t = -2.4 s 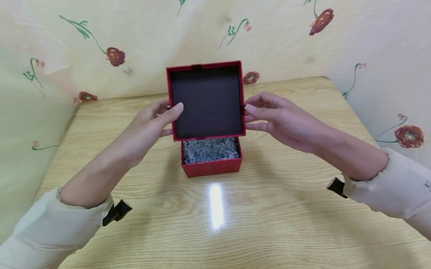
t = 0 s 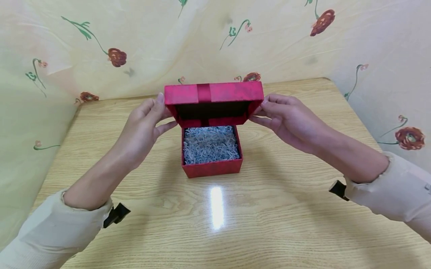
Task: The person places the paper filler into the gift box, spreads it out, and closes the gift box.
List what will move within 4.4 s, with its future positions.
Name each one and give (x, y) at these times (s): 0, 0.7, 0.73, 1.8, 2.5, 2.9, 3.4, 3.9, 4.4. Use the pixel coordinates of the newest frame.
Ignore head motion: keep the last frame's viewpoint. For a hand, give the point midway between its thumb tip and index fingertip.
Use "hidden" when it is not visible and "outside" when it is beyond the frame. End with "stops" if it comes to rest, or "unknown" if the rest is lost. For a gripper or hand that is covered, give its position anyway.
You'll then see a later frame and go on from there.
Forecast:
red gift box lid with ribbon bow: (213, 103) (214, 107) (214, 108) (212, 115) (212, 119) (210, 123) (211, 130) (212, 136) (212, 138)
left hand: (180, 99) (180, 112) (180, 112) (181, 126) (180, 133) (180, 137) (183, 146) (186, 151) (186, 156)
right hand: (258, 104) (262, 108) (262, 108) (256, 117) (254, 121) (252, 127) (252, 136) (250, 142) (251, 146)

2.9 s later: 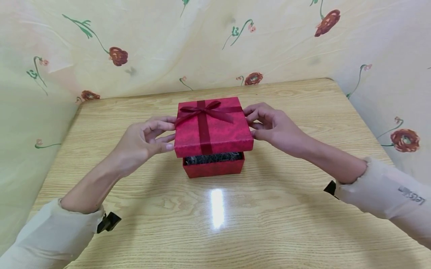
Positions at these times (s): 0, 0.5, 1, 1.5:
red gift box lid with ribbon bow: (212, 126) (212, 132) (214, 137) (214, 139)
left hand: (182, 139) (185, 148) (187, 153) (188, 157)
right hand: (254, 129) (254, 138) (252, 144) (253, 148)

